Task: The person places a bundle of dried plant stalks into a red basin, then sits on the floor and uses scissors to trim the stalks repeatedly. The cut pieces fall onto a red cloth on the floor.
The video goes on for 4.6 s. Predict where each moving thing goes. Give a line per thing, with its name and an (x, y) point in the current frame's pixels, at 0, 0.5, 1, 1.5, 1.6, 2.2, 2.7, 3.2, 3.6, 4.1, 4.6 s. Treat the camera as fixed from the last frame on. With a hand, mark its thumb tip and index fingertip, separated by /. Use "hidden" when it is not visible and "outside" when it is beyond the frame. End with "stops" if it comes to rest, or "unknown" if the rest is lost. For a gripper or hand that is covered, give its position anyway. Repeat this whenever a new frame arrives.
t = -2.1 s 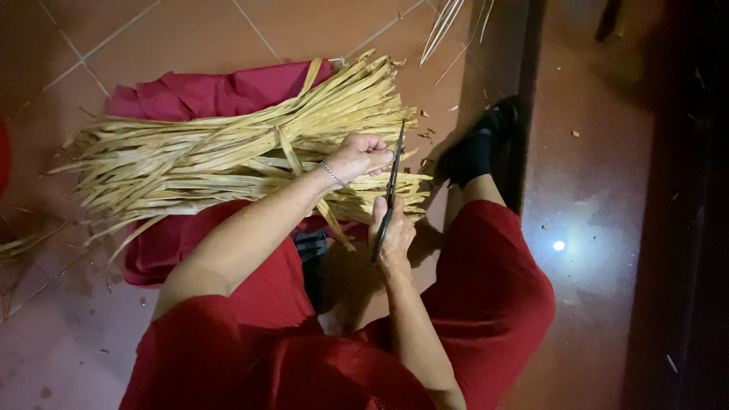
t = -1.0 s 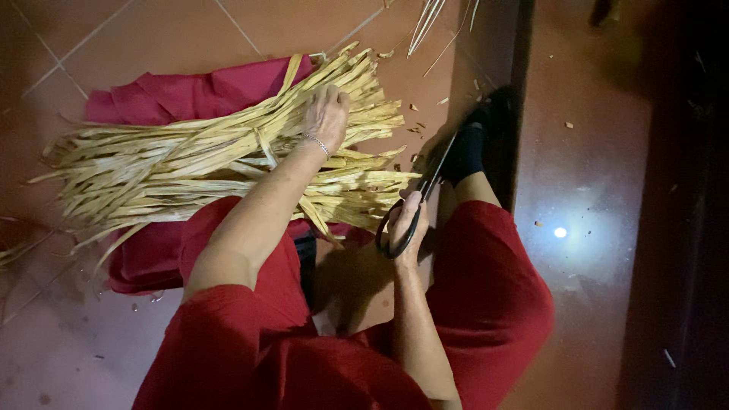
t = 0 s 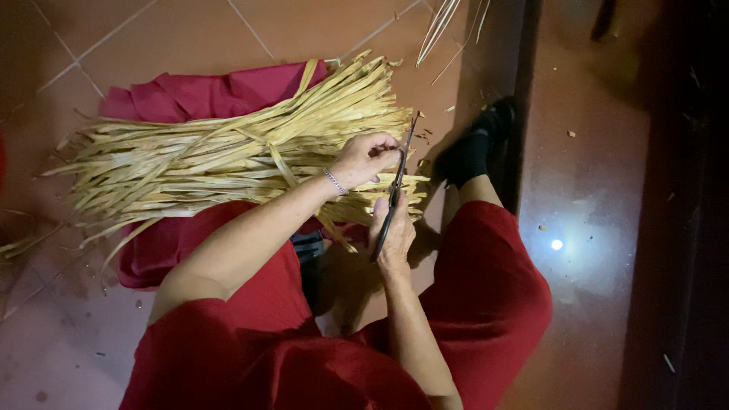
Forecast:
large black scissors: (395, 190) (394, 192) (407, 190) (430, 195) (430, 194) (401, 193) (387, 188) (389, 189) (425, 190) (418, 196) (409, 193)
left hand: (397, 156)/(397, 154) (397, 155)/(396, 158) (403, 170)/(397, 171) (378, 146)/(375, 155) (370, 130)/(373, 128) (371, 124)/(376, 118) (384, 151)/(381, 148) (389, 155)/(389, 156) (390, 183)/(394, 176) (363, 147)/(372, 136) (390, 145)/(394, 137)
right hand: (381, 201)/(397, 190) (382, 200)/(393, 198) (398, 197)/(398, 193) (427, 197)/(410, 199) (424, 198)/(408, 202) (392, 196)/(397, 196) (376, 193)/(386, 187) (378, 195)/(386, 191) (414, 191)/(405, 191) (417, 195)/(399, 199) (400, 196)/(397, 201)

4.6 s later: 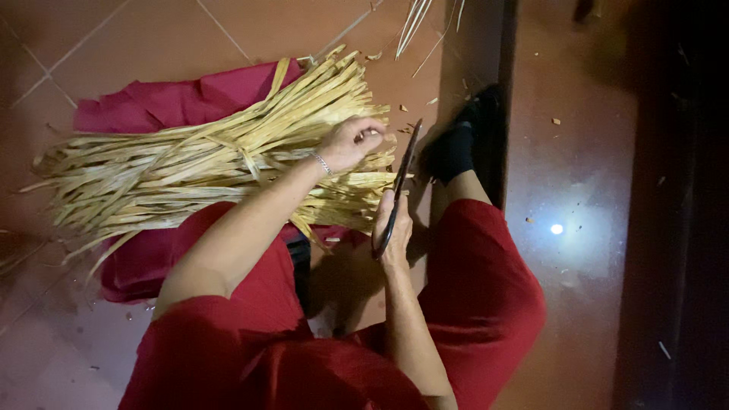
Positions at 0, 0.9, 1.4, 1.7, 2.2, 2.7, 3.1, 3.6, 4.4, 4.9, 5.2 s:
large black scissors: (398, 189) (383, 188) (383, 188) (383, 189) (410, 187) (382, 196) (380, 208) (374, 200) (367, 193) (367, 195) (378, 212)
left hand: (377, 140)/(380, 132) (378, 144)/(380, 141) (379, 148)/(380, 148) (382, 147)/(379, 154) (383, 167)/(380, 167) (347, 173)/(364, 173) (359, 162)/(348, 156) (363, 145)/(366, 136) (365, 154)/(359, 155) (364, 160)/(361, 159) (359, 180)/(365, 175)
right hand: (389, 192)/(387, 198) (366, 198)/(389, 180) (366, 197)/(387, 182) (370, 197)/(381, 193) (400, 192)/(397, 189) (387, 191)/(374, 210) (382, 201)/(365, 223) (371, 198)/(365, 209) (355, 198)/(370, 191) (359, 199)/(364, 203) (387, 203)/(365, 230)

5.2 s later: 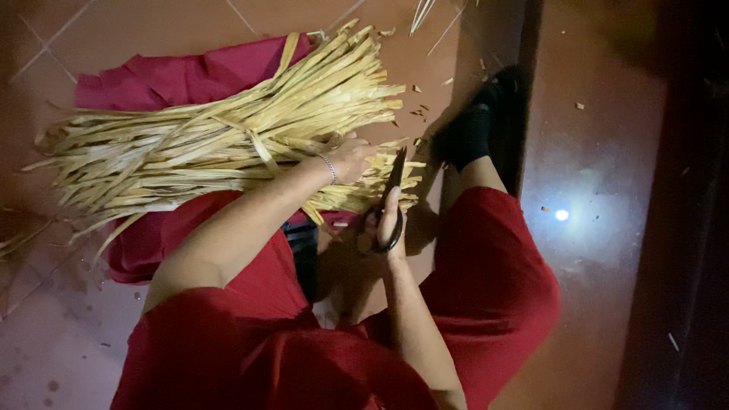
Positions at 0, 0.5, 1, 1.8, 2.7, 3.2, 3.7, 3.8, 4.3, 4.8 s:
large black scissors: (390, 197) (380, 215) (385, 213) (390, 194) (389, 187) (403, 183) (384, 193) (384, 193) (386, 182) (425, 180)
left hand: (369, 164)/(376, 158) (375, 151)/(369, 157) (393, 146)/(388, 146) (395, 144)/(395, 142) (393, 145)/(389, 152) (371, 178)/(379, 170) (340, 114)/(344, 103) (340, 117)/(344, 101) (384, 137)/(389, 130) (394, 138)/(400, 133)
right hand: (399, 188)/(376, 215) (395, 205)/(364, 223) (396, 206)/(369, 228) (378, 198)/(392, 190) (381, 189)/(390, 189) (408, 183)/(387, 193) (391, 185)/(372, 208) (391, 187)/(371, 209) (387, 183)/(370, 198) (401, 175)/(406, 173)

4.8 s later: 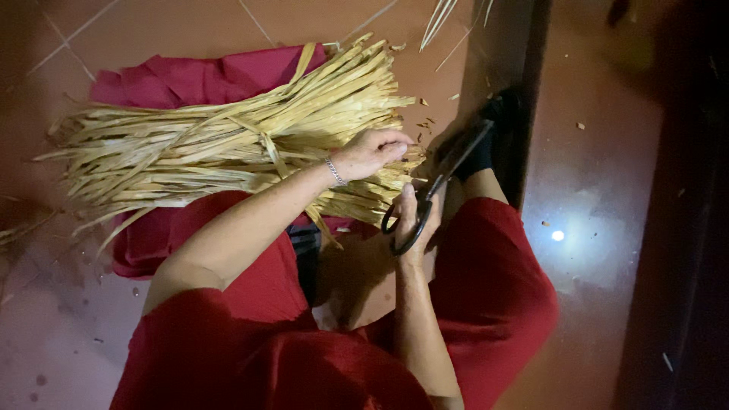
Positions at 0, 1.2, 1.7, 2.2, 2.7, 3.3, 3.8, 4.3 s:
large black scissors: (431, 194) (427, 131) (406, 137) (406, 134) (405, 137) (465, 136) (474, 157) (471, 158)
left hand: (402, 151)/(408, 147) (399, 79)/(393, 83) (397, 83)/(394, 87) (400, 84)/(398, 91) (394, 84)/(396, 89) (397, 132)/(402, 129) (340, 91)/(344, 79) (334, 73)/(329, 63)
right hand: (409, 187)/(413, 186) (407, 140)/(420, 128) (390, 154)/(413, 127) (391, 149)/(409, 143) (387, 152)/(411, 136) (462, 132)/(437, 136) (492, 147)/(453, 148) (482, 152)/(452, 154)

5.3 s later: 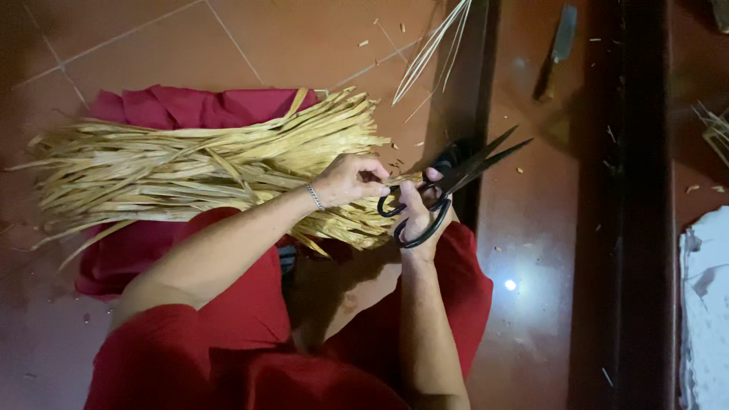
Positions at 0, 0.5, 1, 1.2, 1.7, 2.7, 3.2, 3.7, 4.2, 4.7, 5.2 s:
large black scissors: (444, 190) (436, 189) (404, 187) (390, 178) (387, 185) (441, 195) (433, 198) (425, 185) (431, 177) (437, 183) (435, 185)
left hand: (386, 192)/(386, 177) (393, 174)/(394, 178) (386, 147)/(384, 146) (380, 133)/(380, 129) (384, 140)/(381, 146) (332, 146)/(335, 147) (330, 124)/(333, 108) (367, 129)/(361, 132) (385, 176)/(385, 172) (384, 177)/(385, 171) (388, 177)/(388, 178)
right hand: (406, 186)/(428, 172) (401, 190)/(420, 172) (388, 185)/(393, 178) (372, 194)/(390, 176) (371, 198)/(394, 179) (454, 192)/(425, 189) (442, 194)/(419, 193) (404, 182)/(410, 182) (395, 179)/(418, 161) (401, 183)/(425, 165) (398, 188)/(423, 170)

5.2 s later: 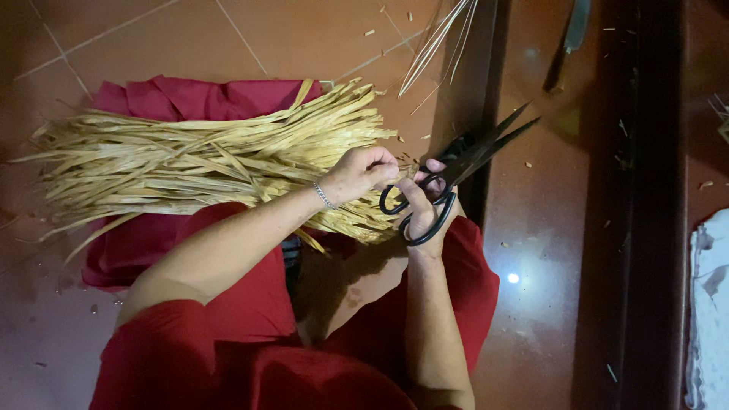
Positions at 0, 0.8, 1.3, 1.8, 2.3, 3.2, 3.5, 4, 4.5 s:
large black scissors: (444, 180) (393, 179) (391, 179) (389, 198) (427, 202) (443, 209) (445, 204) (406, 194) (392, 185)
bundle of dried plant stalks: (222, 164) (221, 164) (221, 163) (255, 164) (264, 161) (222, 174) stops
left hand: (395, 171)/(395, 171) (385, 138)/(383, 135) (389, 138)/(387, 141) (385, 159)/(387, 159) (359, 197)/(373, 186) (338, 138)/(337, 135) (338, 131)/(345, 121) (376, 137)/(377, 138) (387, 142)/(389, 143)
right hand: (406, 182)/(431, 164) (376, 191)/(399, 174) (379, 191)/(395, 177) (377, 201)/(392, 189) (430, 196)/(405, 197) (459, 200)/(432, 198) (457, 200)/(432, 199) (403, 195)/(395, 191) (382, 195)/(391, 181)

